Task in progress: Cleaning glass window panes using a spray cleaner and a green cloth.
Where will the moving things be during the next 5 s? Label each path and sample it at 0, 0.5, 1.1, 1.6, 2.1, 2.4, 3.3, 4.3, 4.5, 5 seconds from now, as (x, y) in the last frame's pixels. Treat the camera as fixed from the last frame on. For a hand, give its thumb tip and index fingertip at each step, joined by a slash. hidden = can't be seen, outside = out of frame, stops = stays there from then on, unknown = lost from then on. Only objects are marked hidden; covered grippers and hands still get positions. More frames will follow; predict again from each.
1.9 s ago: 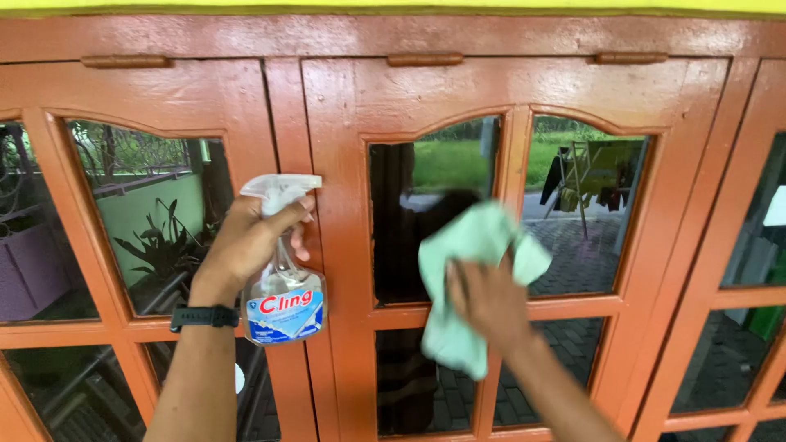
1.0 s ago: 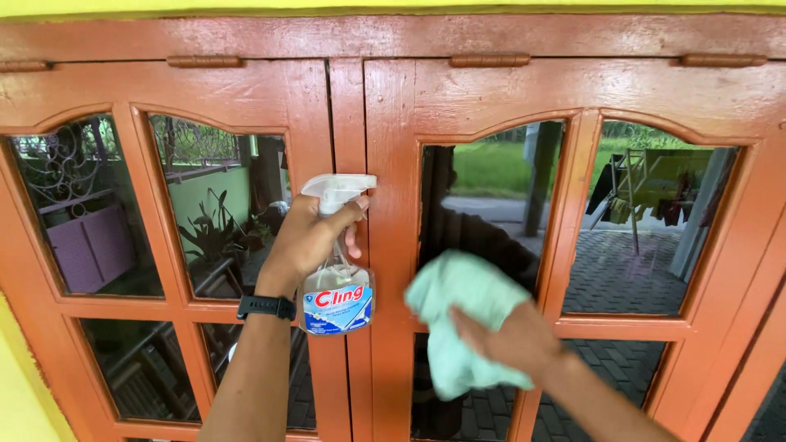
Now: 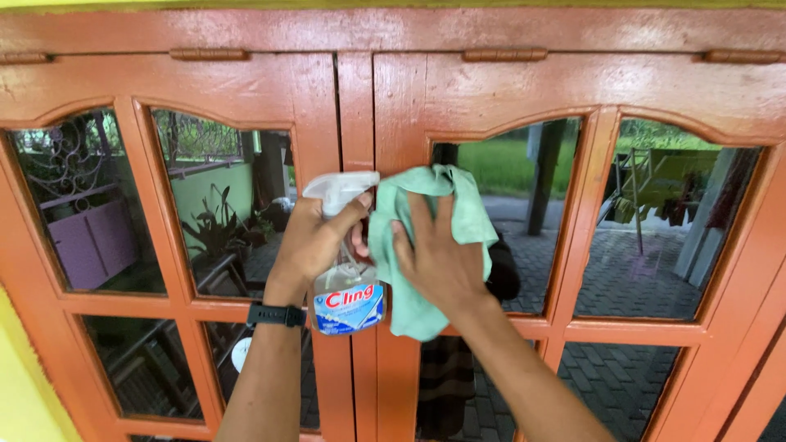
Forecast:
green cloth: (430, 246) (463, 199) (461, 348) (519, 154) (494, 215) (481, 258) (559, 153) (538, 238) (564, 124) (467, 351)
right hand: (394, 228)/(412, 184) (416, 190)/(436, 156) (467, 359)/(447, 333) (465, 141)/(478, 104) (453, 208)/(466, 178) (449, 250)/(454, 228) (505, 131)/(531, 82) (505, 235)/(519, 204) (522, 138)/(535, 65) (446, 384)/(446, 348)

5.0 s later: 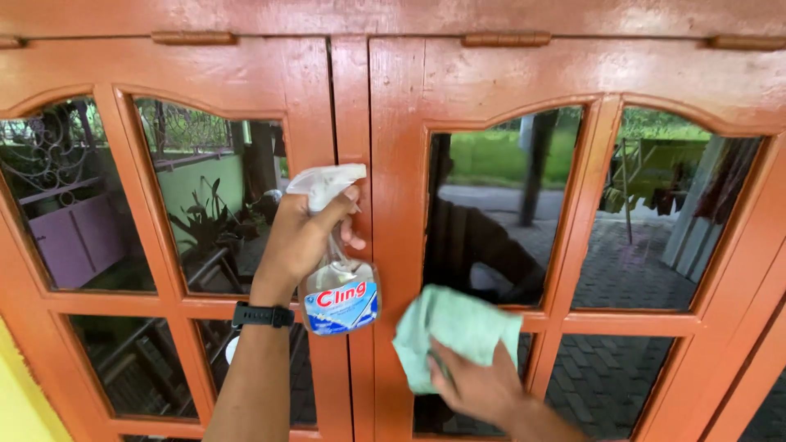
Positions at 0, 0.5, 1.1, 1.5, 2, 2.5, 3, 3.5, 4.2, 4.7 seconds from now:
green cloth: (457, 338) (511, 170) (433, 195) (448, 199) (439, 284) (482, 242) (450, 206) (449, 319) (452, 202) (455, 310)
left hand: (352, 191)/(359, 195) (351, 189)/(356, 192) (350, 193)/(354, 187) (352, 190)/(359, 192) (354, 189)/(359, 187) (350, 187)/(355, 184) (342, 184)/(344, 204) (342, 181)/(343, 207) (343, 192)/(344, 210) (347, 191)/(352, 180)
right hand: (438, 369)/(437, 335) (458, 156)/(496, 119) (406, 175)/(420, 136) (407, 190)/(422, 169) (417, 287)/(426, 267) (463, 241)/(465, 218) (414, 202)/(431, 174) (442, 315)/(447, 303) (427, 191)/(432, 160) (438, 324)/(421, 310)

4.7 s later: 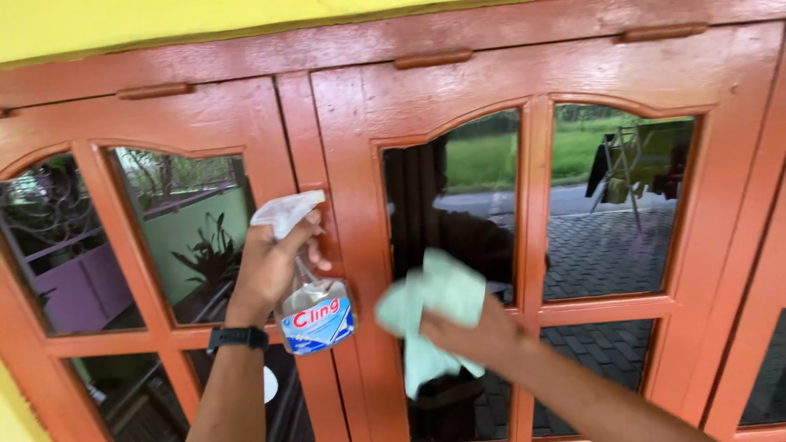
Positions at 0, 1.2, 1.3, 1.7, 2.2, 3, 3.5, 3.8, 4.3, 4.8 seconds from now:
green cloth: (436, 319) (464, 293) (465, 326) (493, 195) (410, 286) (458, 206) (491, 268) (504, 299) (447, 199) (436, 316)
left hand: (314, 216)/(321, 204) (325, 202)/(333, 199) (327, 200)/(336, 202) (326, 199)/(337, 203) (326, 201)/(334, 217) (326, 201)/(336, 209) (327, 203)/(335, 202) (328, 201)/(338, 208) (324, 206)/(335, 202) (322, 206)/(330, 210)
right hand: (420, 335)/(403, 322) (445, 295)/(461, 278) (457, 317)/(470, 311) (467, 196)/(473, 169) (387, 305)/(395, 273) (450, 181)/(449, 146) (483, 245)/(490, 220) (486, 303)/(488, 264) (413, 190)/(424, 149) (427, 317)/(425, 305)

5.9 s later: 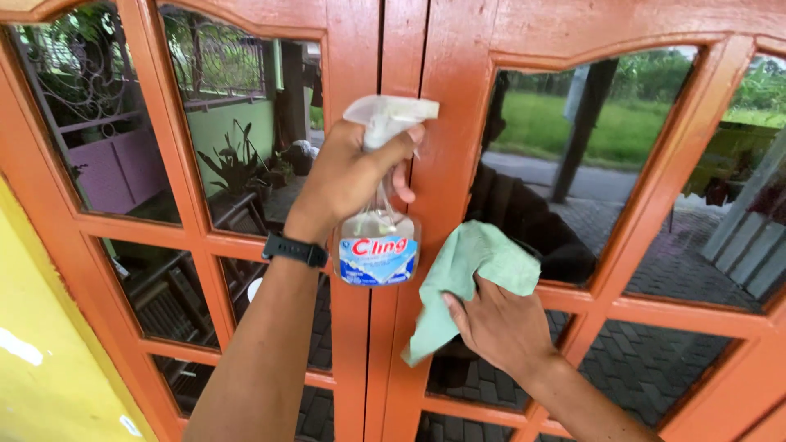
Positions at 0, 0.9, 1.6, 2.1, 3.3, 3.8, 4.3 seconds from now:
clear Cling spray bottle: (378, 206) (386, 202) (385, 207) (380, 210) (392, 208) stops
green cloth: (469, 282) (530, 200) (552, 93) (488, 237) (652, 151) (581, 290) (510, 215)
left hand: (421, 134)/(422, 147) (422, 135)/(425, 123) (414, 139)/(424, 127) (419, 145)/(424, 134) (421, 139)/(430, 124) (424, 136)/(433, 121) (419, 140)/(427, 138)
right hand: (447, 293)/(469, 281) (493, 207)/(520, 222) (515, 73)/(532, 38) (454, 230)/(492, 245) (649, 117)/(666, 107) (590, 272)/(595, 260) (501, 203)/(506, 187)

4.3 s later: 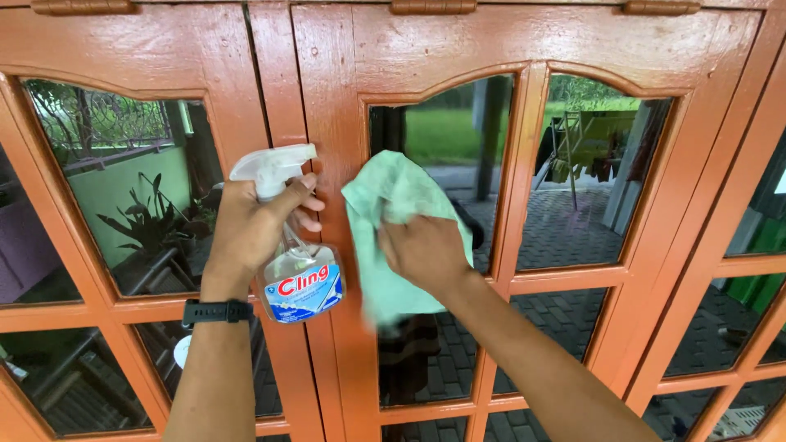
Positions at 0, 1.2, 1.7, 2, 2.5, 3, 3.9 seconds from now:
clear Cling spray bottle: (292, 246) (344, 243) (373, 309) (399, 330) (438, 310) (397, 335) (281, 309)
green cloth: (403, 233) (462, 266) (454, 298) (463, 309) (469, 319) (467, 323) (410, 292)
left hand: (307, 181)/(316, 177) (372, 193)/(369, 163) (391, 258)/(377, 242) (430, 264)/(411, 248) (468, 250)/(439, 235) (415, 288)/(395, 267) (289, 264)/(295, 209)
right hand: (393, 224)/(395, 210) (423, 284)/(434, 265) (432, 321)/(435, 305) (420, 331)/(427, 298) (435, 333)/(436, 299) (432, 326)/(440, 298) (373, 292)/(383, 291)

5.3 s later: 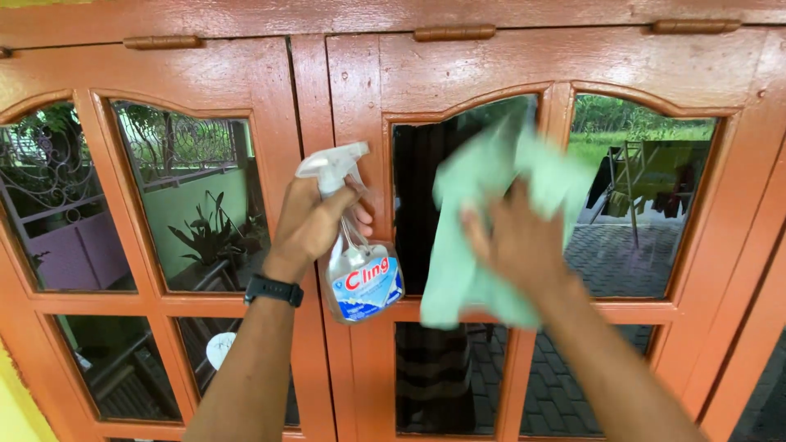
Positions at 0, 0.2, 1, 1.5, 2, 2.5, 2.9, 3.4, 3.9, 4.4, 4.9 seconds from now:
clear Cling spray bottle: (355, 243) (350, 247) (346, 249) (341, 250) (342, 249) (343, 253) (343, 254) (344, 255) (341, 258) stops
green cloth: (504, 223) (490, 155) (489, 177) (412, 209) (428, 191) (432, 282) (484, 159) (479, 192) (479, 261) (494, 207) (496, 167)
left hand: (350, 190)/(366, 164) (348, 198)/(363, 185) (344, 201)/(352, 190) (341, 202)/(352, 181) (341, 205)/(351, 194) (346, 209)/(350, 210) (351, 209)/(354, 197) (352, 218)/(367, 190) (348, 219)/(364, 188) (344, 220)/(356, 194) (342, 217)/(350, 200)
right hand: (466, 218)/(486, 193) (432, 133)/(460, 105) (419, 151)/(458, 120) (374, 204)/(376, 165) (391, 177)/(402, 156) (411, 289)/(402, 262) (441, 149)/(456, 106) (453, 181)/(471, 153) (446, 256)/(458, 228) (476, 201)/(486, 176) (464, 159)/(476, 115)

